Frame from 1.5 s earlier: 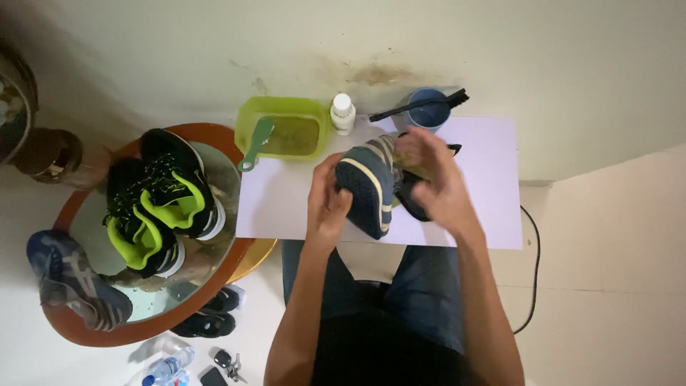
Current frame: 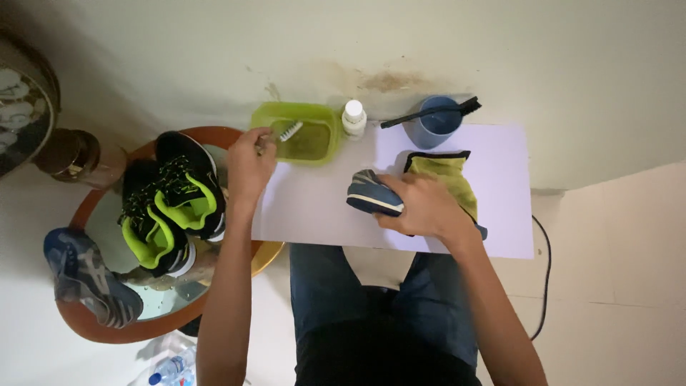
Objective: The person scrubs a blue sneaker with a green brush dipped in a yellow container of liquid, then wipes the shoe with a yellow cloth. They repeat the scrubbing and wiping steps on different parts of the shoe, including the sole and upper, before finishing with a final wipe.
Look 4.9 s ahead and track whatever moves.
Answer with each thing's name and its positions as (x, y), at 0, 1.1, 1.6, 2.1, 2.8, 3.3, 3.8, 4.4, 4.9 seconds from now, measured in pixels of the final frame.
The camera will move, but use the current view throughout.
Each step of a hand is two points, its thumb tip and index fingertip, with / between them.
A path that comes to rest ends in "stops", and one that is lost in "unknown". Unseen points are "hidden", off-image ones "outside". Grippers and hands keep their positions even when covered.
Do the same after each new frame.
blue sneaker with cream stripes: (384, 195) (382, 195) (387, 192) (387, 186) (385, 184) (382, 184) (383, 186) (378, 185) (369, 201)
green scrubbing brush: (281, 135) (276, 142) (344, 210) (339, 197) (358, 210) (366, 218) (352, 206) (364, 222) (328, 209)
left hand: (267, 140)/(269, 129) (274, 161)/(273, 141) (337, 215)/(342, 196) (334, 211)/(328, 201) (349, 221)/(347, 214) (353, 222)/(357, 215) (336, 209)/(341, 205) (352, 221)/(358, 214) (321, 177)/(307, 189)
right hand: (375, 219)/(377, 182) (378, 216)/(375, 180) (378, 212)/(389, 172) (375, 203)/(393, 171) (384, 202)/(396, 175) (386, 202)/(394, 174) (381, 204)/(393, 175) (383, 201)/(387, 175) (371, 220)/(374, 190)

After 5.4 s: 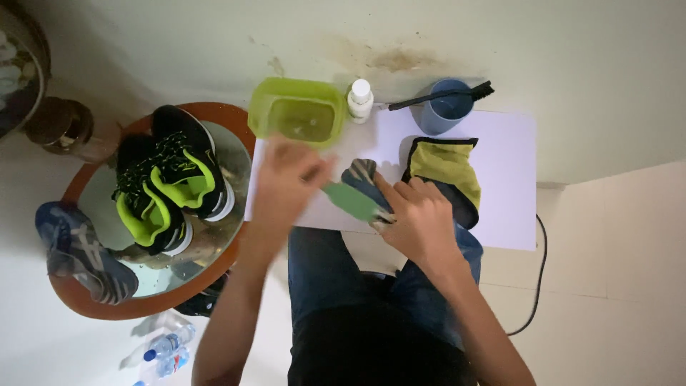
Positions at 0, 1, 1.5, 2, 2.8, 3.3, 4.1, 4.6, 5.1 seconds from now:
blue sneaker with cream stripes: (368, 189) (369, 193) (364, 193) (364, 189) (377, 183) (386, 182) (375, 177) (377, 165) (379, 143)
green scrubbing brush: (341, 195) (317, 175) (343, 197) (335, 196) (312, 156) (366, 193) (363, 196) (336, 143) (368, 176)
left hand: (334, 161)/(311, 177) (307, 141)/(288, 157) (339, 168)/(325, 170) (326, 159)/(317, 170) (303, 111)/(281, 140) (360, 145)/(336, 148) (365, 154)/(340, 167) (306, 75)/(292, 114) (365, 132)/(369, 148)
right hand: (386, 211)/(375, 179) (371, 220)/(370, 185) (371, 219)/(366, 188) (365, 211)/(366, 182) (367, 201)/(372, 179) (366, 217)/(387, 179) (356, 191)/(366, 188) (359, 181)/(373, 162) (357, 170)/(376, 156)

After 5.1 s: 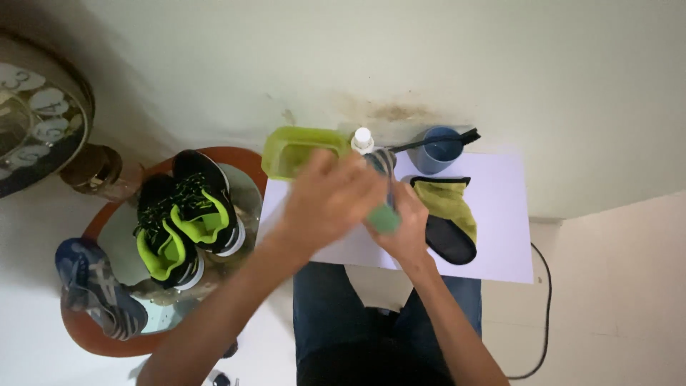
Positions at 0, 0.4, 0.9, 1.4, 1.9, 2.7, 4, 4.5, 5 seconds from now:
blue sneaker with cream stripes: (383, 182) (381, 182) (388, 194) (388, 210) (405, 224) (412, 229) (395, 211) (390, 212) (397, 216)
green scrubbing brush: (374, 211) (353, 171) (362, 190) (375, 224) (361, 210) (383, 241) (393, 224) (366, 201) (400, 230)
left hand: (372, 174)/(375, 188) (341, 126)/(329, 149) (353, 152)/(343, 165) (374, 185)/(344, 194) (364, 182)/(342, 203) (376, 204)/(365, 235) (390, 185)/(376, 184) (355, 153)/(347, 157) (367, 210)/(387, 182)
right hand: (364, 207)/(381, 193) (365, 197)/(383, 181) (371, 208)/(385, 205) (370, 218)/(386, 217) (389, 240)/(396, 229) (389, 247)/(394, 229) (385, 238)/(385, 222) (387, 225)/(398, 231) (375, 228)/(377, 226)

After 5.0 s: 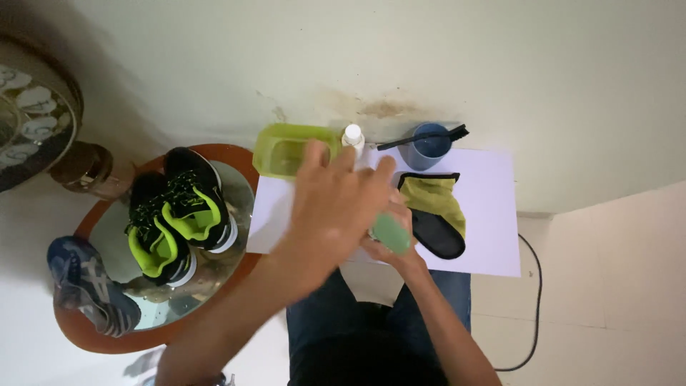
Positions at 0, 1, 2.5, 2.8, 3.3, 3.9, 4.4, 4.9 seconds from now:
blue sneaker with cream stripes: (384, 212) (369, 199) (379, 208) (384, 205) (395, 212) (403, 227) (398, 233) (395, 241)
green scrubbing brush: (385, 226) (354, 196) (338, 180) (360, 203) (375, 226) (374, 238) (364, 251) (373, 264)
left hand: (353, 206)/(372, 179) (337, 150)/(335, 157) (341, 147)/(325, 131) (350, 166)/(345, 161) (366, 190)/(366, 185) (361, 220)/(366, 216) (355, 232)/(358, 230) (361, 243)/(364, 240)
right hand: (362, 224)/(365, 222) (363, 221)/(372, 207) (369, 219)/(384, 212) (367, 220)/(372, 220) (367, 220)/(372, 219) (377, 238)/(382, 233) (381, 249)/(384, 243) (382, 252)/(385, 244)

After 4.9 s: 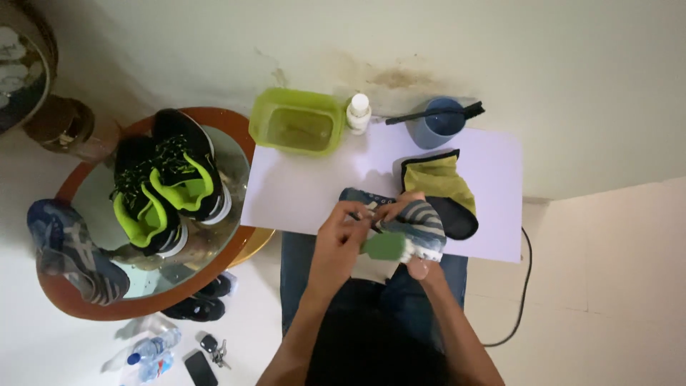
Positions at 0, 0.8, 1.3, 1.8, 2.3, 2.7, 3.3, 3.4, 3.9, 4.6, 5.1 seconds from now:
blue sneaker with cream stripes: (401, 222) (404, 226) (409, 212) (401, 205) (387, 200) (377, 191) (374, 196) (375, 196) (373, 197) (374, 199) (379, 196)
green scrubbing brush: (376, 244) (373, 240) (370, 215) (388, 221) (353, 192) (368, 204) (371, 213) (355, 194) (368, 213) (360, 201) (369, 200)
left hand: (365, 222)/(368, 219) (363, 217)/(365, 203) (357, 186)/(360, 174) (373, 178)/(373, 168) (336, 152)/(332, 139) (342, 157)/(349, 154) (366, 177)/(361, 170) (343, 158)/(342, 149) (361, 179)/(360, 171) (352, 168)/(353, 161) (355, 149)/(352, 133)
right hand: (387, 232)/(390, 224) (383, 232)/(385, 223) (385, 223)/(385, 213) (376, 212)/(376, 205) (388, 229)/(392, 213) (381, 228)/(383, 202) (377, 234)/(378, 204) (378, 229)/(381, 202) (374, 235)/(377, 203) (379, 229)/(380, 209) (380, 228)/(383, 206)

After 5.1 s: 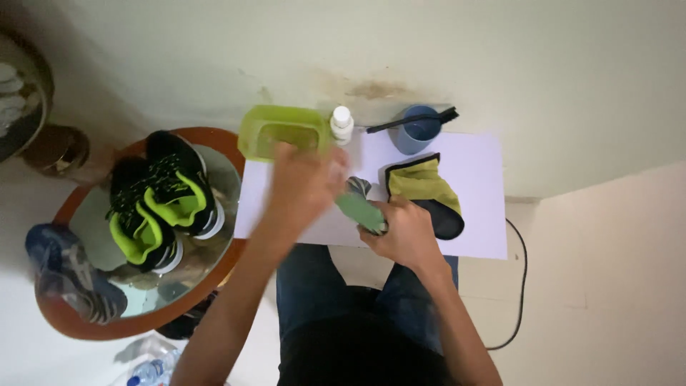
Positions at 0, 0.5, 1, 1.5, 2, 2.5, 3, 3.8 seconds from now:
blue sneaker with cream stripes: (363, 202) (367, 207) (365, 198) (369, 195) (374, 197) (374, 208) (370, 213) (364, 216)
green scrubbing brush: (354, 206) (319, 177) (350, 207) (340, 201) (341, 198) (361, 238) (345, 239) (340, 242)
left hand: (337, 158)/(334, 144) (311, 154)/(302, 138) (336, 168)/(340, 152) (330, 170)/(333, 158) (323, 190)/(335, 186) (344, 230)/(347, 222) (340, 248)/(340, 234) (336, 254)/(339, 236)
right hand: (366, 232)/(369, 211) (368, 229)/(370, 203) (361, 213)/(366, 219) (353, 208)/(352, 192) (357, 213)/(370, 190) (355, 222)/(367, 208) (358, 223)/(364, 209) (361, 234)/(369, 222)

